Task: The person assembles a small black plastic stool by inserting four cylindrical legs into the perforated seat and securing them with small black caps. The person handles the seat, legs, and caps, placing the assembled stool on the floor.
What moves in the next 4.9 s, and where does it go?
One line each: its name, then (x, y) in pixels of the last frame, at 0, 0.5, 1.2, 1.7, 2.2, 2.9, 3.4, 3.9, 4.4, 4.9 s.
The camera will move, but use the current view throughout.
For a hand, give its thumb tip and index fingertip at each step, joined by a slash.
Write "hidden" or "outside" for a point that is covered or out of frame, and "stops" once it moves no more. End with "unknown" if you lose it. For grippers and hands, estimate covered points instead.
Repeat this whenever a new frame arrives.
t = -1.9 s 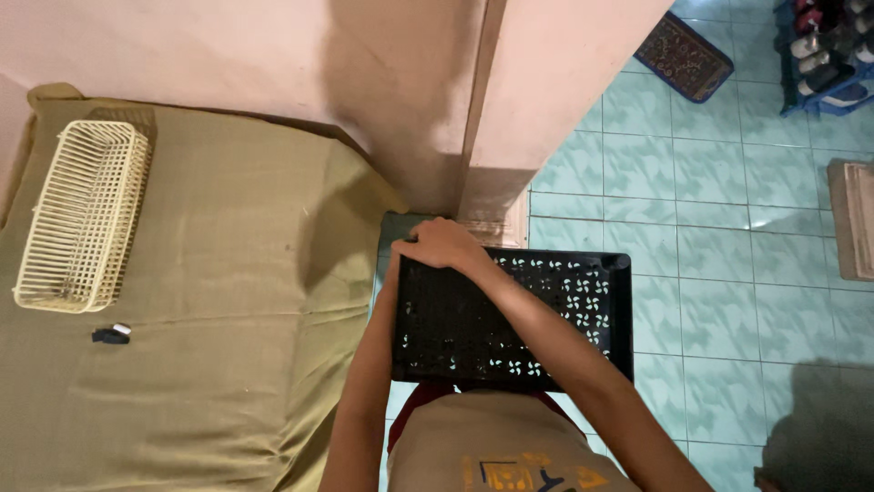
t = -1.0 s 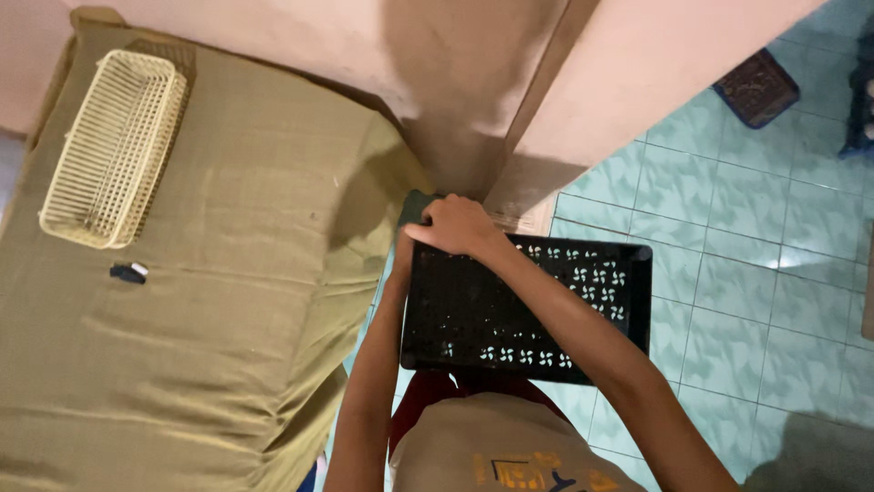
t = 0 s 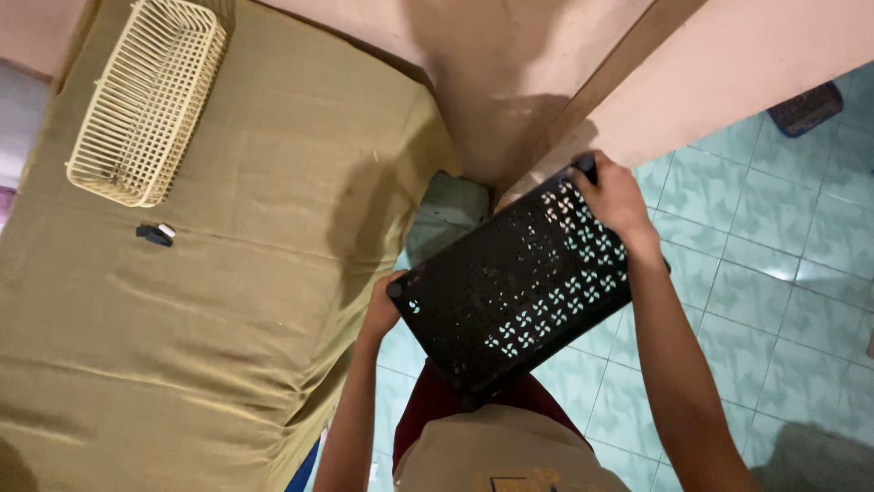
black perforated plastic tray: (526, 283) (523, 285) (510, 309) (505, 315) (505, 321) (501, 308) (501, 292) (528, 243) (538, 248) (543, 291)
left hand: (414, 288)/(418, 284) (404, 345)/(412, 338) (471, 173)/(486, 167) (472, 170)/(482, 177) (470, 172)/(478, 183) (462, 180)/(467, 189) (444, 161)/(453, 178) (450, 142)/(462, 136) (423, 202)/(429, 197) (431, 314)/(435, 299)
right hand: (572, 174)/(580, 162) (528, 162)/(523, 153) (477, 172)/(491, 164) (465, 175)/(498, 183) (459, 176)/(477, 175) (509, 206)/(537, 164) (561, 312)/(554, 301) (592, 249)/(578, 246) (601, 226)/(592, 226) (585, 243)/(586, 238)

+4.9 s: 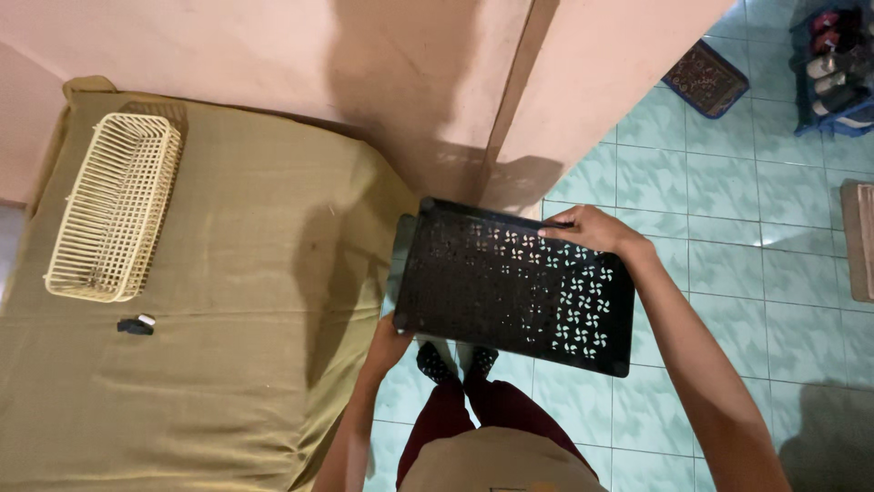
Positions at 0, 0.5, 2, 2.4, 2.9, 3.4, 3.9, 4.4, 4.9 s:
black perforated plastic tray: (516, 287) (523, 293) (507, 277) (495, 298) (500, 283) (502, 295) (512, 308) (514, 311) (522, 270)
left hand: (417, 328)/(419, 313) (426, 250)/(412, 216) (394, 222)/(407, 220) (380, 255)/(399, 261) (380, 294)/(398, 287) (476, 203)/(479, 189) (482, 195)/(493, 182) (481, 186)/(495, 182) (480, 216)/(476, 203)
right hand: (543, 235)/(546, 231) (432, 225)/(446, 220) (405, 203)/(415, 190) (564, 213)/(582, 213) (536, 161)/(543, 162) (507, 155)/(507, 160) (484, 171)/(502, 167) (481, 172)/(500, 178) (507, 153)/(524, 162)

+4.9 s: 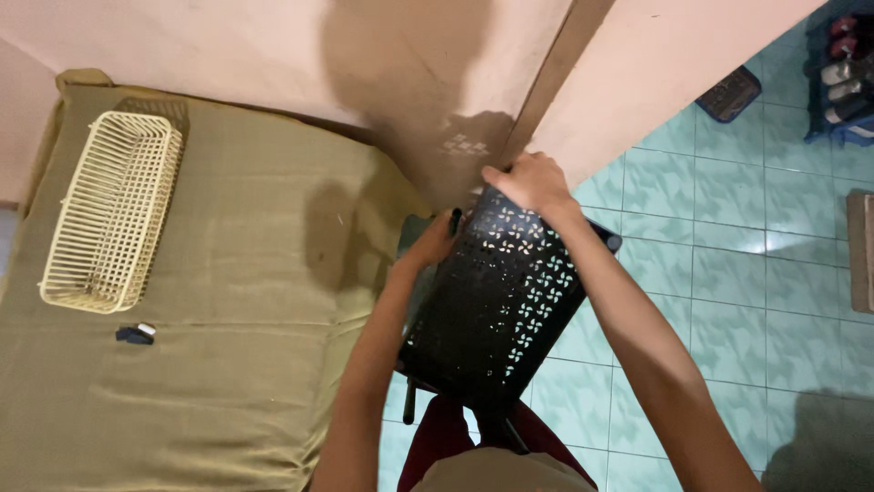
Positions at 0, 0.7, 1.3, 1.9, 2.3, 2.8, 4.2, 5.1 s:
black perforated plastic tray: (503, 294) (480, 306) (403, 338) (275, 294) (229, 237) (208, 222) (194, 269) (194, 269)
black plastic rack frame: (464, 376) (438, 377) (438, 377) (438, 377) (438, 377) (438, 377) (437, 362) (454, 346)
black cylindrical tube: (455, 221) (429, 248) (429, 248) (429, 248) (429, 248) (429, 248) (478, 271) (524, 249)
black cylindrical tube: (410, 400) (410, 400) (410, 400) (410, 400) (410, 400) (410, 400) (334, 408) (290, 392)
left hand: (463, 228)/(459, 213) (387, 328)/(376, 295) (317, 373)/(319, 345) (250, 365)/(247, 352) (237, 325)/(230, 315) (228, 308)/(215, 305) (356, 385)/(366, 377) (471, 271)/(466, 270)
right hand: (486, 171)/(506, 178) (589, 180)/(568, 212) (532, 272)/(528, 249) (403, 232)/(410, 208) (341, 186)/(361, 157) (315, 194)/(325, 159) (500, 259)/(503, 260) (499, 262)/(504, 258)

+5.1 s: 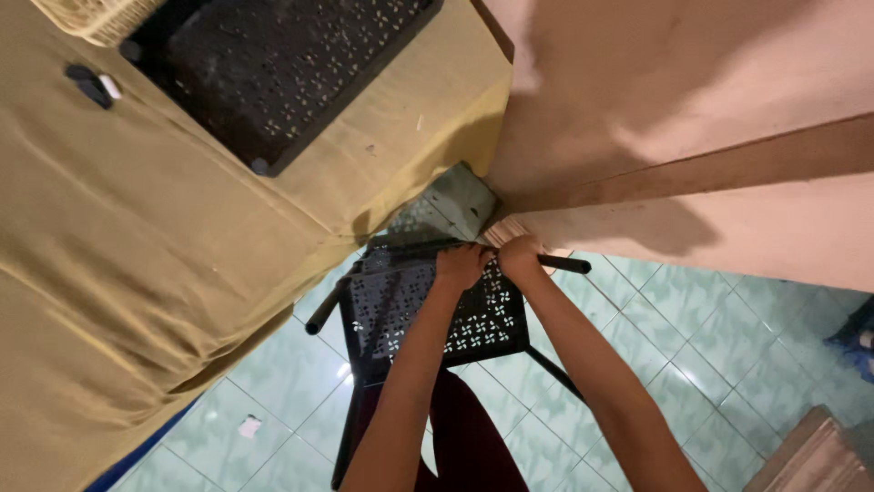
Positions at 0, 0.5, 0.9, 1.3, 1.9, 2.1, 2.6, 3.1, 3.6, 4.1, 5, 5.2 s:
black plastic rack frame: (437, 312) (437, 308) (440, 309) (446, 313) (449, 322) (448, 323) (448, 321) (445, 323) (440, 323) (434, 324) (419, 330) (419, 330)
black cylindrical tube: (546, 260) (564, 264) (570, 263) (574, 255) (581, 268) (581, 271) (578, 268) (573, 264) (609, 267) (586, 253) (111, 290) (35, 238)
left hand: (491, 252)/(480, 246) (501, 248)/(486, 250) (502, 248)/(488, 246) (509, 249)/(490, 249) (523, 255)/(489, 274) (522, 257)/(487, 274) (521, 253)/(488, 271) (521, 252)/(489, 265) (516, 256)/(483, 269) (501, 247)/(488, 248) (245, 366)/(222, 330) (190, 282)/(165, 253)
right hand: (510, 257)/(514, 255) (527, 259)/(528, 258) (532, 262)/(534, 259) (510, 293)/(528, 278) (550, 239)/(554, 268) (541, 247)/(556, 273) (558, 244)/(560, 271) (548, 251)/(556, 272) (578, 269)/(603, 281) (569, 245)/(574, 258) (233, 386)/(214, 339) (154, 332)/(109, 289)

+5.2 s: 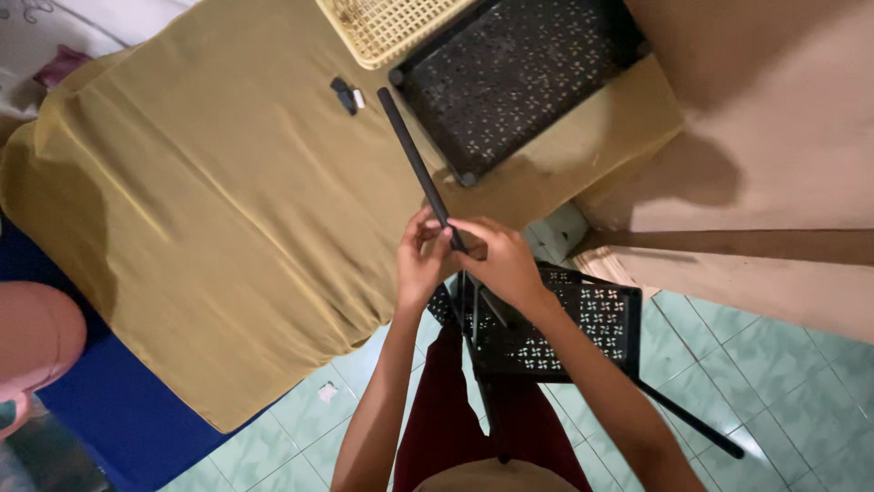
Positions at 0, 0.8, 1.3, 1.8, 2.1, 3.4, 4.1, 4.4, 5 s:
black plastic rack frame: (557, 328) (557, 328) (553, 326) (551, 334) (555, 325) (555, 324) (552, 307) (552, 289) (552, 289)
black cylindrical tube: (423, 175) (421, 130) (450, 123) stops
black cylindrical tube: (494, 307) (494, 307) (499, 314) (509, 338) (521, 359) (503, 384) (515, 333) (479, 268) (410, 150)
left hand: (449, 234)/(434, 209) (448, 193)/(424, 168) (473, 325)/(463, 299) (499, 313)/(484, 283) (490, 313)/(484, 284) (486, 315)/(481, 294) (489, 297)/(487, 283) (477, 288)/(483, 273) (428, 154)/(414, 139)
right hand: (460, 256)/(450, 220) (474, 225)/(469, 199) (494, 284)/(485, 308) (483, 297)/(491, 304) (484, 315)/(493, 324) (485, 316)/(483, 330) (512, 282)/(508, 284) (477, 208)/(481, 197) (465, 193)/(465, 180)

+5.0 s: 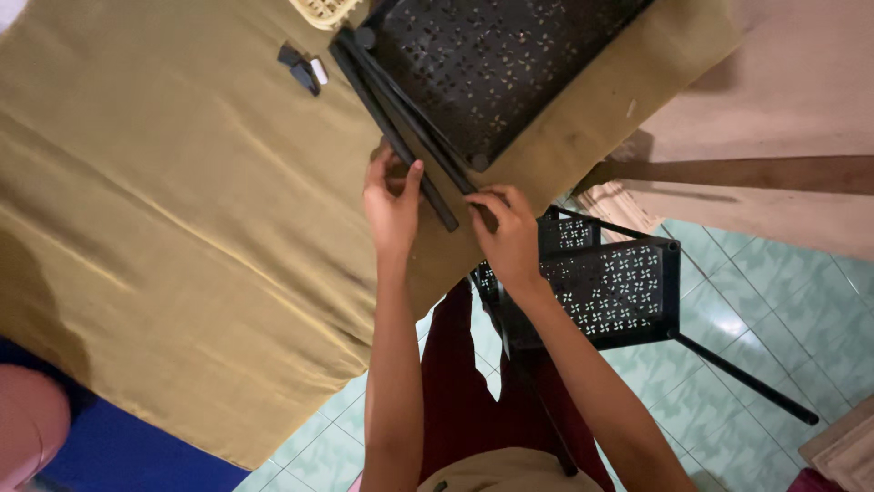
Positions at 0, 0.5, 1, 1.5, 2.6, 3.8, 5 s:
black cylindrical tube: (395, 137) (399, 127) (348, 136) stops
black cylindrical tube: (746, 377) (746, 377) (746, 377) hidden (738, 386) (755, 393) (779, 412)
left hand: (418, 165)/(398, 148) (436, 165)/(393, 130) (535, 286)/(533, 267) (642, 360)/(651, 330) (663, 330)/(671, 307) (669, 333)/(676, 309) (670, 331)/(676, 306)
right hand: (472, 211)/(471, 197) (497, 231)/(494, 215) (640, 338)/(641, 328) (752, 374)/(735, 363) (667, 346)/(676, 355) (678, 339)/(687, 349) (686, 359)/(693, 356)

